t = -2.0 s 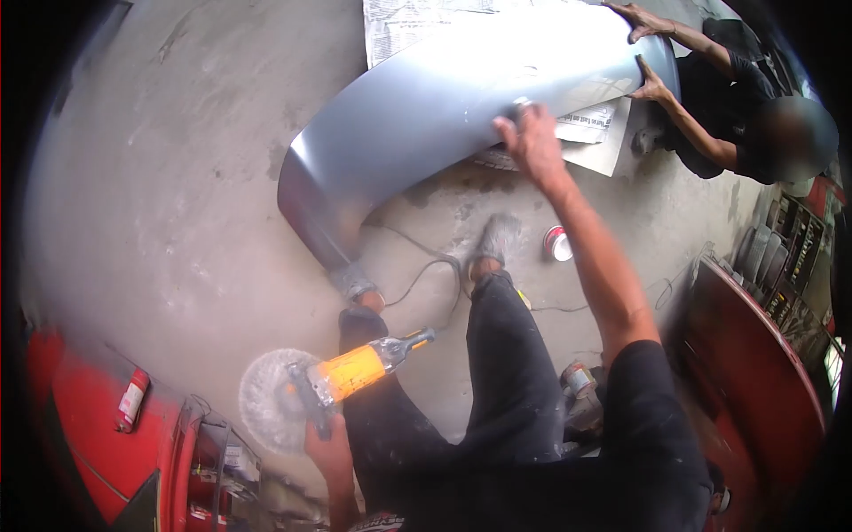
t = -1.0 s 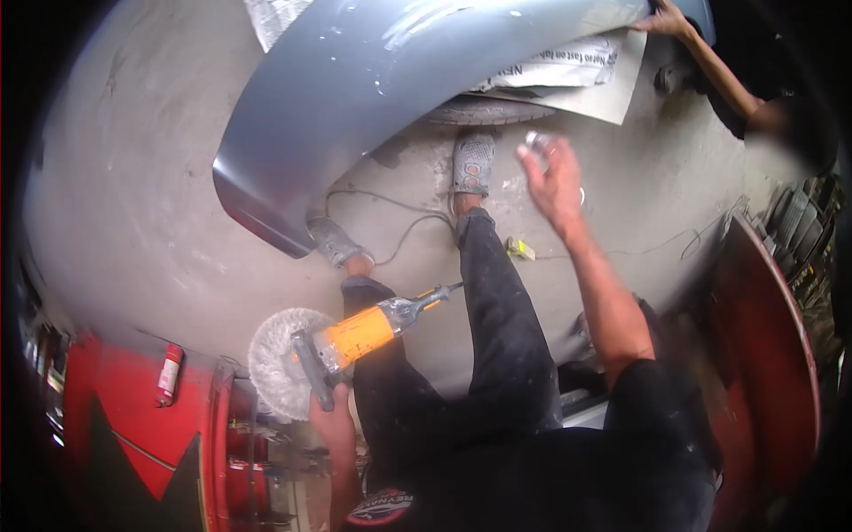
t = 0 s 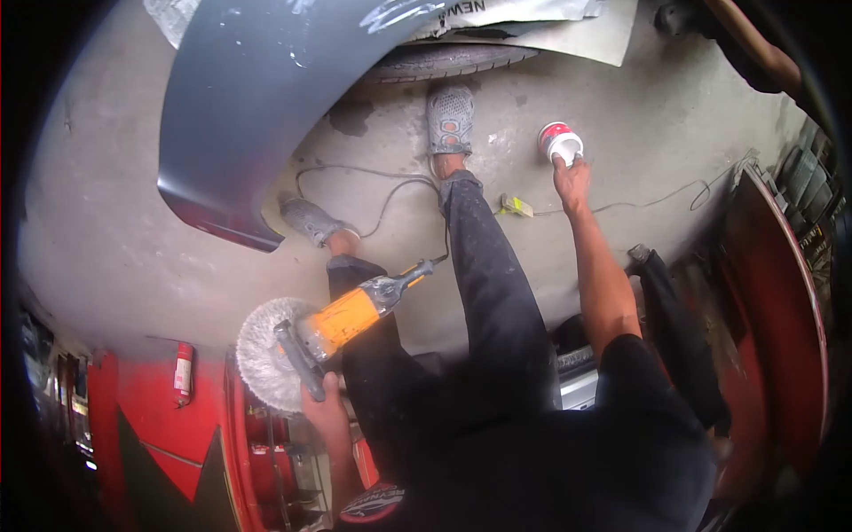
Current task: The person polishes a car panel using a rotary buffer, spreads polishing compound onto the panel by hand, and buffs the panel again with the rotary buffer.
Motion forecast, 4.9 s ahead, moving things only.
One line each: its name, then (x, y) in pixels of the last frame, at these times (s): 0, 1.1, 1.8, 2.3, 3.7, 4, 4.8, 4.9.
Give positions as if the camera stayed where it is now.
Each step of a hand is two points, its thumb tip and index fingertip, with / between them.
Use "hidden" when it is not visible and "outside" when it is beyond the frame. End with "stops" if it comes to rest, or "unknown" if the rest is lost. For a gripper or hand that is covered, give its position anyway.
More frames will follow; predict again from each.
yellow rotary buffer with white wool pad: (330, 327) (310, 335) (302, 343) (299, 354) (297, 495) (267, 428) (148, 263) (144, 242)
left hand: (330, 376)/(324, 373) (328, 380)/(322, 389) (321, 384)/(318, 387) (318, 401)/(312, 394) outside outside (95, 287)/(105, 292) (84, 265)/(93, 274)
right hand: (557, 153)/(574, 157) (319, 27)/outside (150, 33)/(178, 1) outside (256, 333)/(266, 300) (426, 413)/(388, 301) (312, 356)/(295, 238) (310, 339)/(295, 217)

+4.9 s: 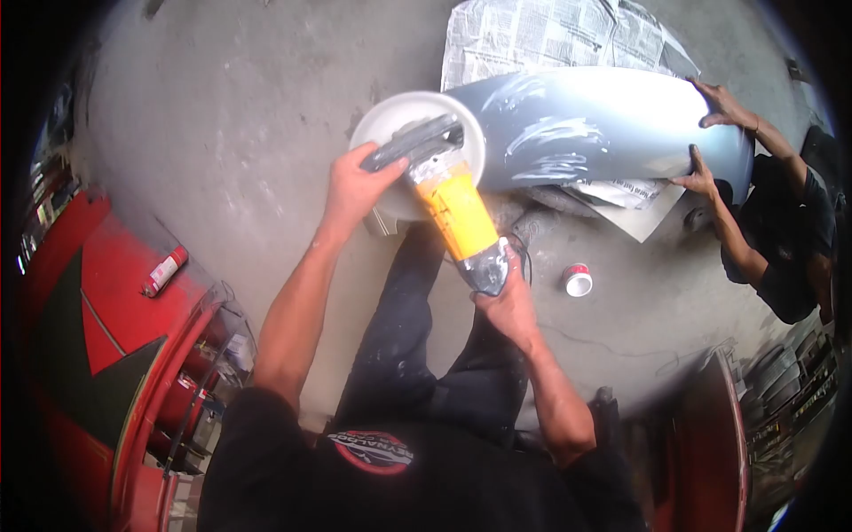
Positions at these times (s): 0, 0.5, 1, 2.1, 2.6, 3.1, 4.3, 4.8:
yellow rotary buffer with white wool pad: (447, 194) (561, 164) (504, 178) (530, 181) (592, 184) (560, 193) (479, 177) (607, 147)
left hand: (403, 161)/(388, 167) (536, 109)/(525, 103) (463, 144)/(450, 147) (489, 144)/(476, 152) (574, 139)/(561, 141) (522, 155)/(509, 161) (424, 158)/(417, 159) (582, 98)/(566, 84)
right hand: (478, 290)/(509, 242) (556, 266)/(588, 224) (526, 280)/(549, 237) (547, 278)/(569, 234) (595, 269)/(606, 237) (570, 281)/(591, 240) (526, 268)/(549, 214) (602, 247)/(633, 211)

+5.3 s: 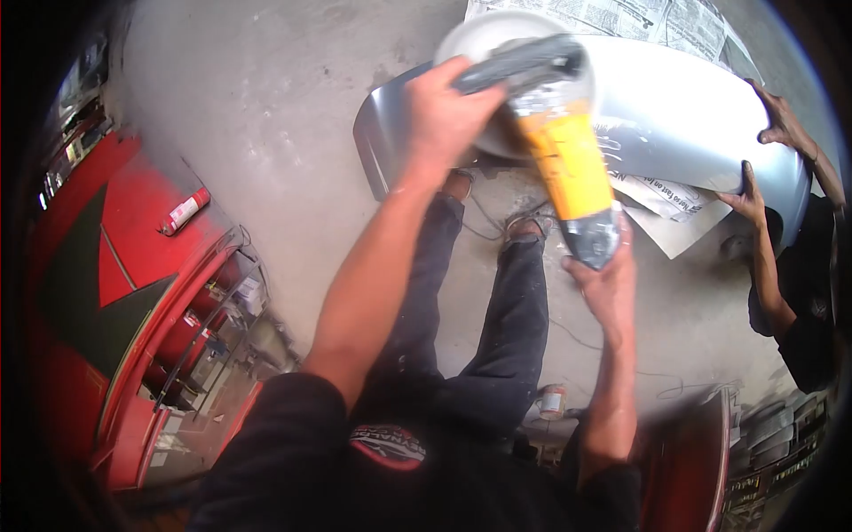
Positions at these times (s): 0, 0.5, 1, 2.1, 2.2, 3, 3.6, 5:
yellow rotary buffer with white wool pad: (558, 137) (489, 165) (552, 201) (526, 236) (529, 242) (556, 261) (617, 266) (625, 258)
left hand: (502, 85)/(486, 78) (428, 135)/(418, 145) (503, 158)/(488, 162) (491, 216)/(478, 227) (496, 225)/(483, 234) (540, 255)/(528, 263) (615, 269)/(608, 265) (628, 247)/(621, 231)
right hand: (566, 260)/(614, 209) (526, 278)/(564, 223) (549, 298)/(596, 256) (525, 310)/(558, 272) (527, 312)/(560, 277) (541, 319)/(574, 291) (575, 320)/(609, 300) (564, 318)/(599, 305)

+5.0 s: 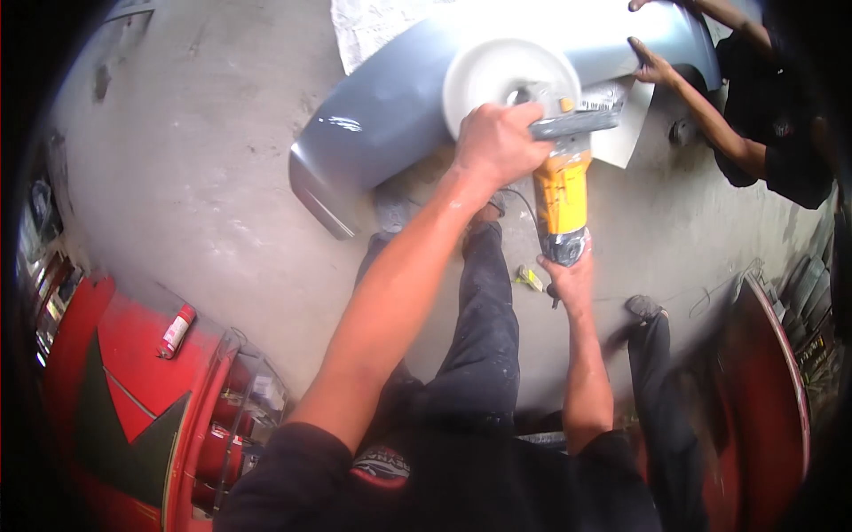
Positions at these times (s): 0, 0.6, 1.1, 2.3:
yellow rotary buffer with white wool pad: (559, 164) (292, 360) (269, 428) (391, 360)
left hand: (543, 138)/(529, 129) (244, 409)/(238, 385) (232, 469)/(223, 447) (345, 398)/(338, 383)
right hand: (542, 258)/(570, 231) (433, 393)/(414, 323) (406, 449)/(383, 388) (474, 385)/(481, 326)

